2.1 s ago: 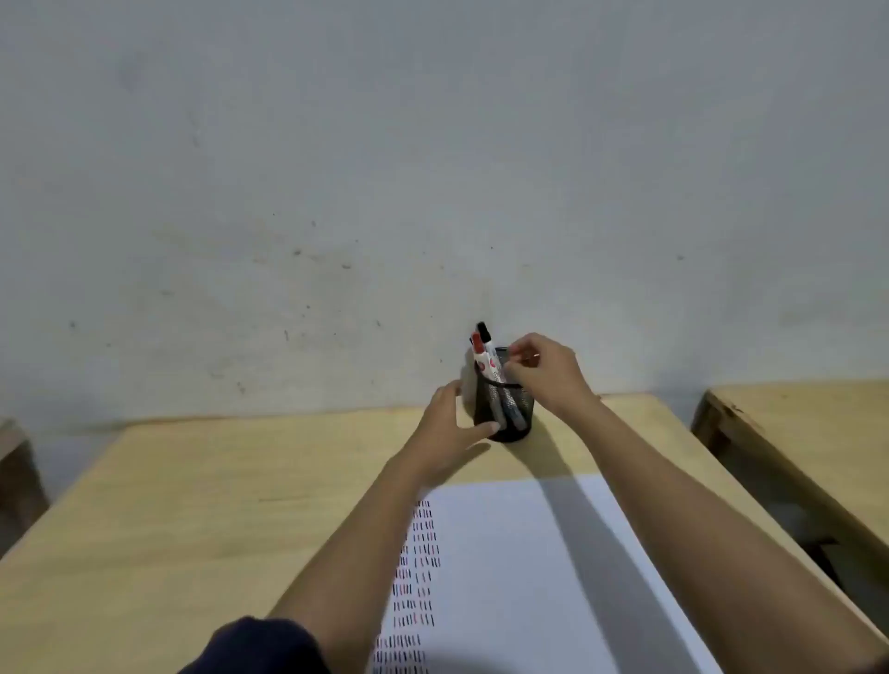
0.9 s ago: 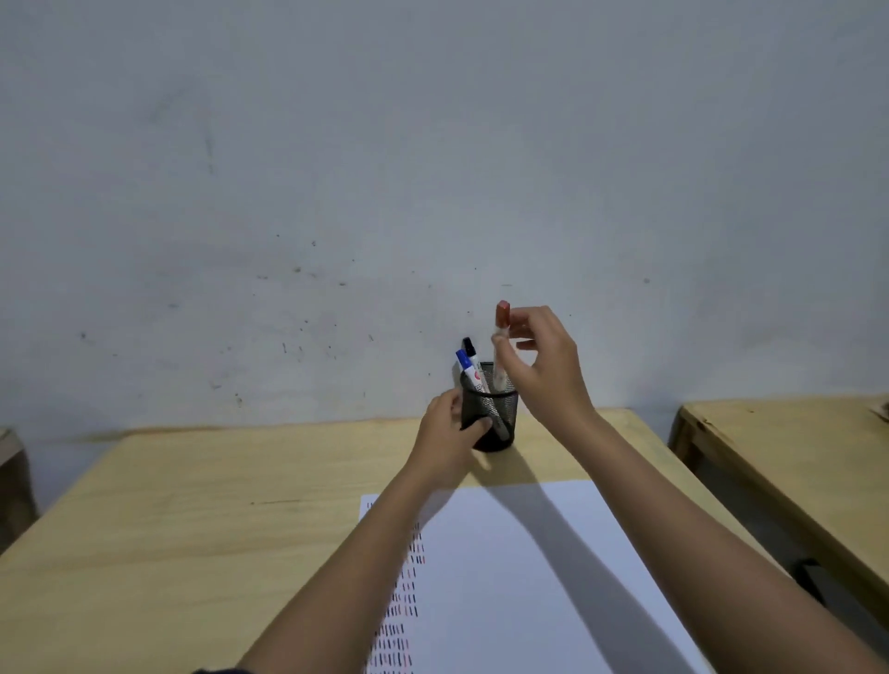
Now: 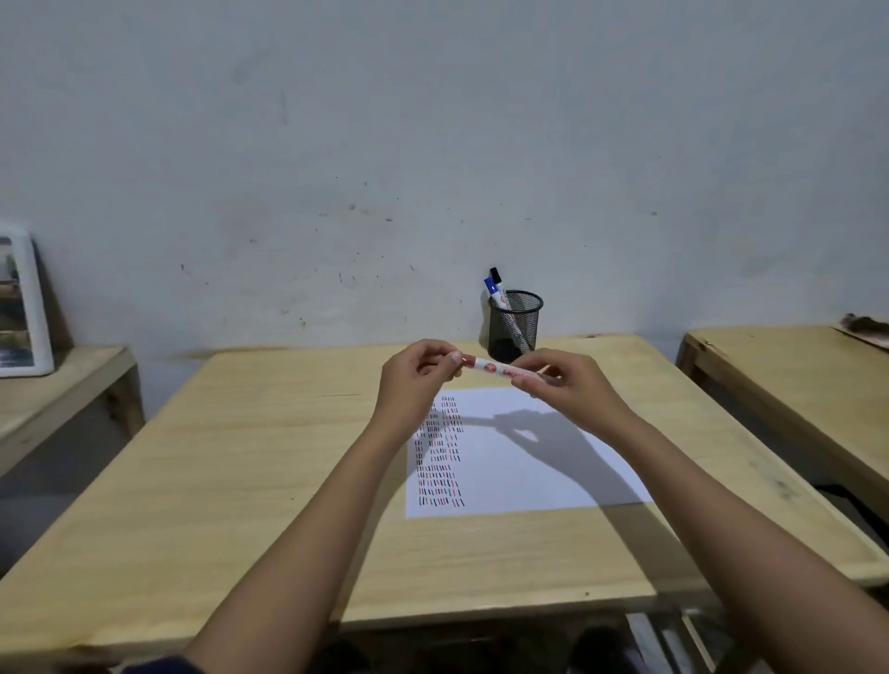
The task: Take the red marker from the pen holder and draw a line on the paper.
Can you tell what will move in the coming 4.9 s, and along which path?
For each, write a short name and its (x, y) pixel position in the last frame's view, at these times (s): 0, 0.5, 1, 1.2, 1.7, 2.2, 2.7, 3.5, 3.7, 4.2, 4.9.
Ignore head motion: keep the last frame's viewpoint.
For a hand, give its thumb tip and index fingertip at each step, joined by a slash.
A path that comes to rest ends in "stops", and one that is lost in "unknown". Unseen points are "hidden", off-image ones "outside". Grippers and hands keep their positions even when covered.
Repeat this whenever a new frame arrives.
red marker: (503, 370) (501, 360) (492, 354) (500, 363) (514, 369) (502, 389) (501, 378) (515, 365) (520, 364) (534, 360) (520, 362)
red marker cap: (465, 360) (448, 364) (383, 376) (383, 379) (384, 389) (384, 389) (384, 389) (417, 375) (426, 372) (451, 361) (454, 367)
left hand: (457, 358)/(459, 355) (436, 358)/(449, 362) (377, 368)/(382, 385) (380, 384)/(374, 398) (403, 395)/(385, 387) (440, 452)/(418, 411) (442, 442)/(420, 402) (396, 388)/(397, 388) (398, 380)/(405, 386) (444, 361)/(450, 356) (451, 364)/(453, 361)
right hand: (514, 379)/(508, 372) (499, 349)/(491, 356) (485, 347)/(477, 348) (478, 367)/(482, 359) (480, 376)/(484, 368) (473, 401)/(473, 411) (471, 396)/(472, 401) (472, 372)/(476, 374) (477, 372)/(481, 369) (489, 360)/(492, 352) (474, 368)/(476, 354)

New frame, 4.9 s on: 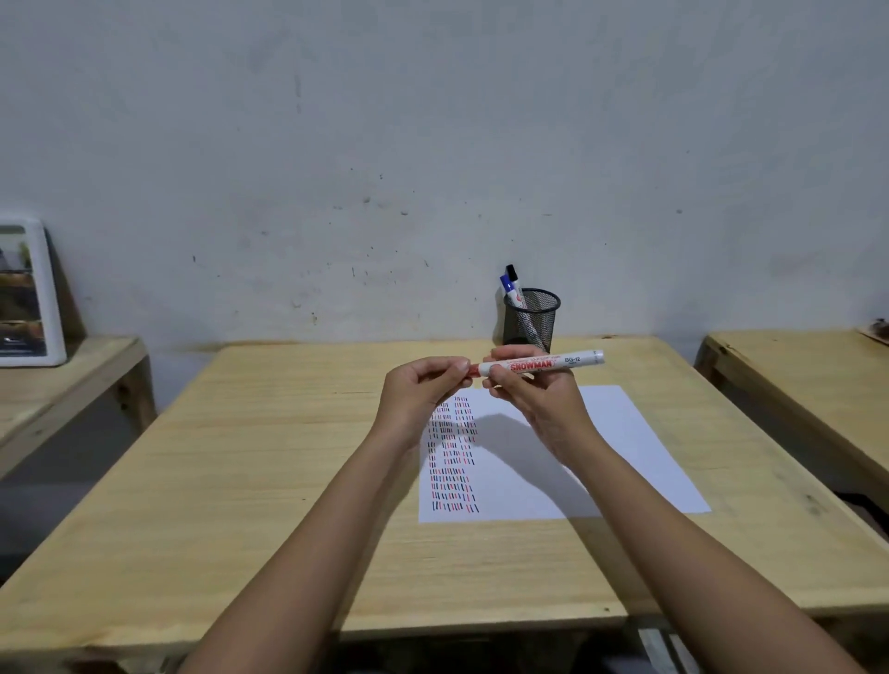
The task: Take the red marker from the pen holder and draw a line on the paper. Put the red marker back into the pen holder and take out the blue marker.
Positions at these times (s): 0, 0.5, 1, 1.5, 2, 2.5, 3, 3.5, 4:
red marker: (538, 364) (492, 367) (547, 266) (514, 282) (509, 297) (525, 308) stops
red marker cap: (472, 370) (454, 332) (549, 215) (508, 248) (502, 267) (526, 286) stops
blue marker: (520, 308) (520, 308) (520, 308) (520, 308) (520, 308) (525, 298) (531, 287) (554, 253) (528, 311)
blue marker cap: (506, 282) (506, 282) (506, 282) (506, 282) (506, 282) (516, 269) (527, 257) (548, 227) (496, 294)
left hand: (468, 365)/(470, 363) (454, 318)/(456, 309) (508, 284)/(497, 282) (543, 339)/(522, 305) (534, 343)/(516, 319) (535, 343)/(519, 319) (541, 338)/(518, 318) (508, 267)/(502, 254) (503, 300)/(510, 294)
right hand: (492, 371)/(494, 356) (514, 399)/(508, 379) (539, 291)/(544, 281) (516, 301)/(516, 297) (508, 296)/(509, 302) (524, 304)/(521, 303) (529, 285)/(531, 278) (555, 259)/(555, 249) (541, 325)/(539, 318)

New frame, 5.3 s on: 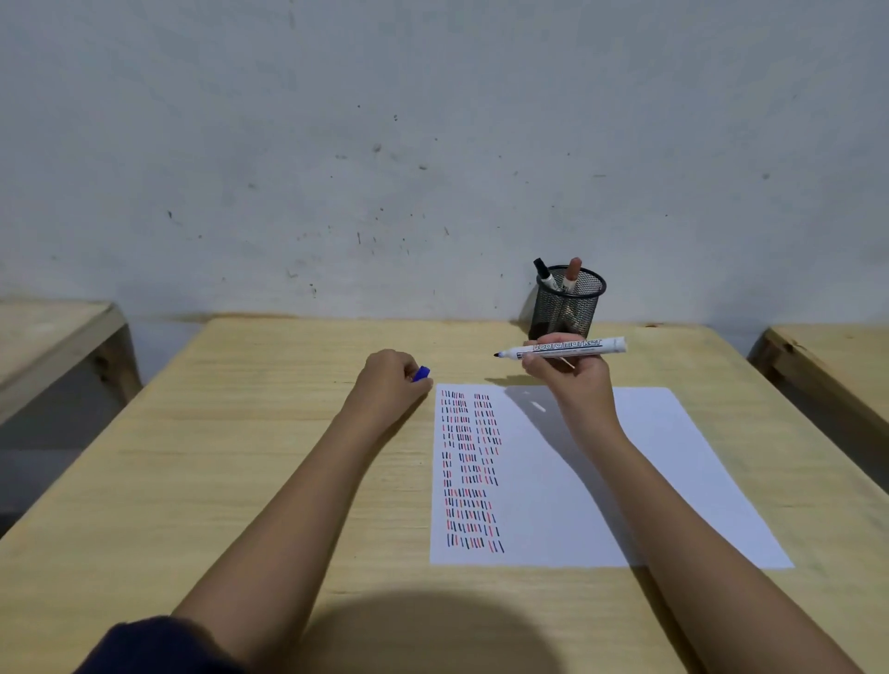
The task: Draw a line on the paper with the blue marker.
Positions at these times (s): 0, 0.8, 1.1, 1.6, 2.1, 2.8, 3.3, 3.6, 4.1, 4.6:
blue marker: (561, 349) (574, 369) (575, 389) (560, 410) (557, 410) (585, 391) (593, 345) (602, 342) (604, 333) (539, 346)
blue marker cap: (421, 372) (414, 374) (415, 380) (415, 380) (415, 380) (415, 380) (464, 350) (500, 341) (520, 346) (487, 320)
left hand: (427, 378)/(413, 389) (424, 377)/(409, 367) (438, 403)/(413, 389) (466, 462)/(445, 409) (466, 462)/(445, 409) (439, 394)/(413, 350) (461, 354)/(461, 347) (491, 344)/(493, 332) (511, 347)/(519, 336) (486, 317)/(488, 306)
right hand: (527, 357)/(537, 345) (533, 369)/(535, 368) (521, 394)/(541, 392) (518, 420)/(532, 414) (512, 417)/(532, 421) (535, 390)/(552, 389) (537, 340)/(548, 336) (540, 337)/(555, 333) (530, 341)/(542, 337) (557, 370)/(562, 354)

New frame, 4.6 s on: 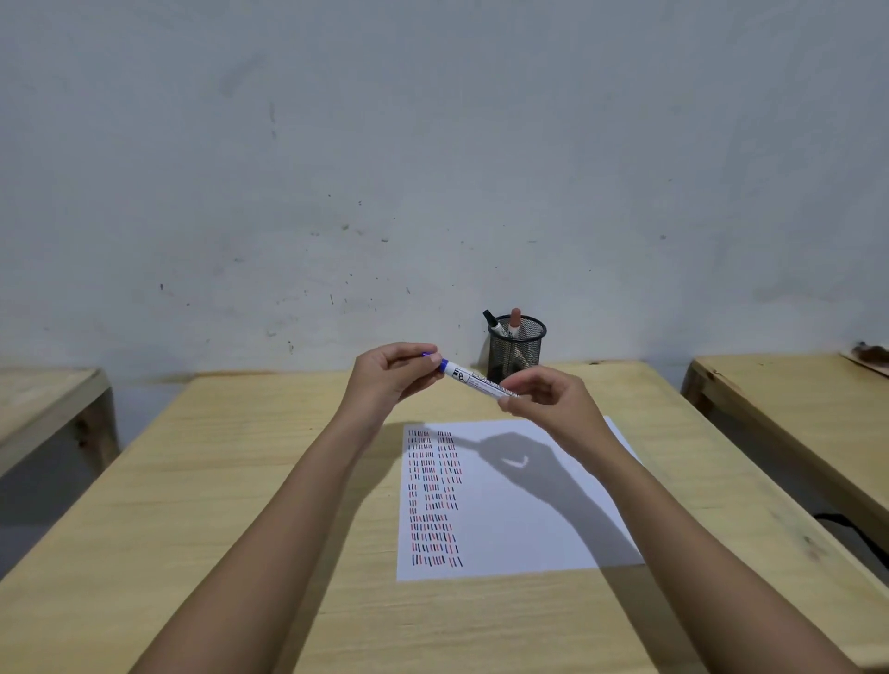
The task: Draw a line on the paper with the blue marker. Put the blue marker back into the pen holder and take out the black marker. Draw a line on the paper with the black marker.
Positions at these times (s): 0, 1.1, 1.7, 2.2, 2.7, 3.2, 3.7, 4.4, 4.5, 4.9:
blue marker: (479, 382) (529, 294) (514, 336) (508, 334) (511, 341) stops
blue marker cap: (436, 363) (528, 262) (515, 311) (503, 304) (505, 318) stops
black marker: (504, 338) (504, 338) (504, 338) (504, 338) (497, 333) (529, 293) (547, 335) (480, 406) (485, 408) (512, 398)
black marker cap: (490, 318) (490, 318) (490, 318) (490, 318) (487, 314) (529, 261) (528, 300) (432, 390) (431, 399) (453, 408)
left hand: (437, 361)/(438, 352) (518, 367)/(505, 340) (513, 367)/(501, 343) (513, 366)/(501, 343) (512, 364)/(502, 342) (511, 362)/(503, 346) (502, 296)/(505, 287) (420, 389)/(425, 381) (420, 398)/(424, 390) (444, 411)/(453, 404)
right hand: (498, 402)/(501, 388) (523, 305)/(525, 296) (509, 328)/(507, 329) (519, 325)/(500, 317) (516, 326)/(496, 325) (530, 281)/(530, 272) (538, 328)/(533, 317) (511, 422)/(512, 416) (513, 422)/(519, 414) (496, 391)/(494, 393)

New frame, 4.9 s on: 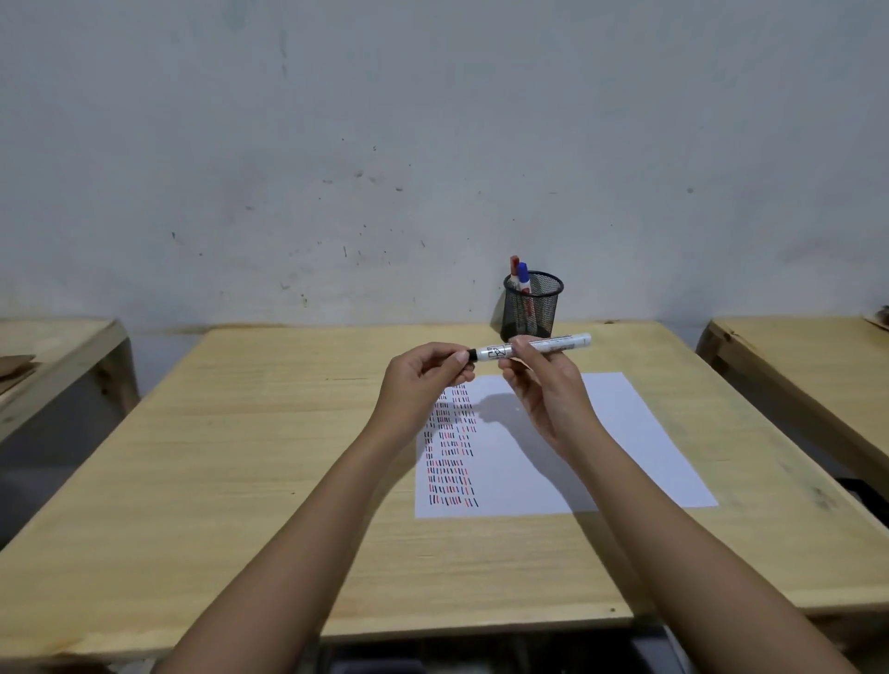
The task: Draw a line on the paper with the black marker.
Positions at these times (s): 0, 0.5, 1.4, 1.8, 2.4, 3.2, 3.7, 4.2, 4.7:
black marker: (531, 347) (494, 341) (521, 313) (518, 331) (528, 370) (518, 384) (534, 381) (556, 335) (567, 306)
black marker cap: (471, 356) (440, 359) (391, 371) (397, 371) (400, 383) (400, 383) (400, 383) (398, 372) (473, 314)
left hand: (462, 359)/(471, 352) (431, 364)/(442, 357) (388, 369)/(394, 379) (402, 374)/(394, 379) (422, 423)/(399, 388) (420, 430)/(390, 390) (422, 428)/(389, 388) (406, 378)/(405, 380) (464, 318)/(466, 309)
right hand: (514, 341)/(513, 342) (483, 342)/(477, 341) (519, 314)/(513, 313) (511, 334)/(508, 334) (490, 382)/(503, 379) (484, 399)/(495, 397) (497, 388)/(506, 389) (508, 343)/(520, 343) (508, 309)/(524, 306)

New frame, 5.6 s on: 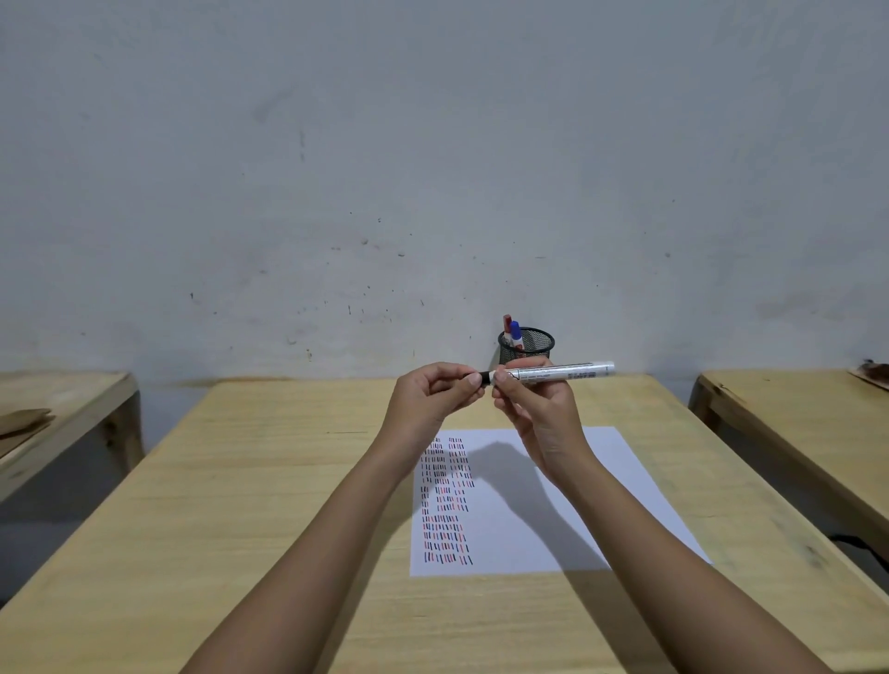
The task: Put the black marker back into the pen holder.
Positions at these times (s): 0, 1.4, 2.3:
black marker: (550, 372) (568, 295) (543, 340)
black marker cap: (483, 378) (591, 266) (547, 323)
left hand: (478, 380)/(480, 373) (527, 371)/(507, 348) (534, 377)/(516, 350)
right hand: (493, 375)/(508, 372) (557, 300)/(567, 286) (535, 332)/(542, 321)

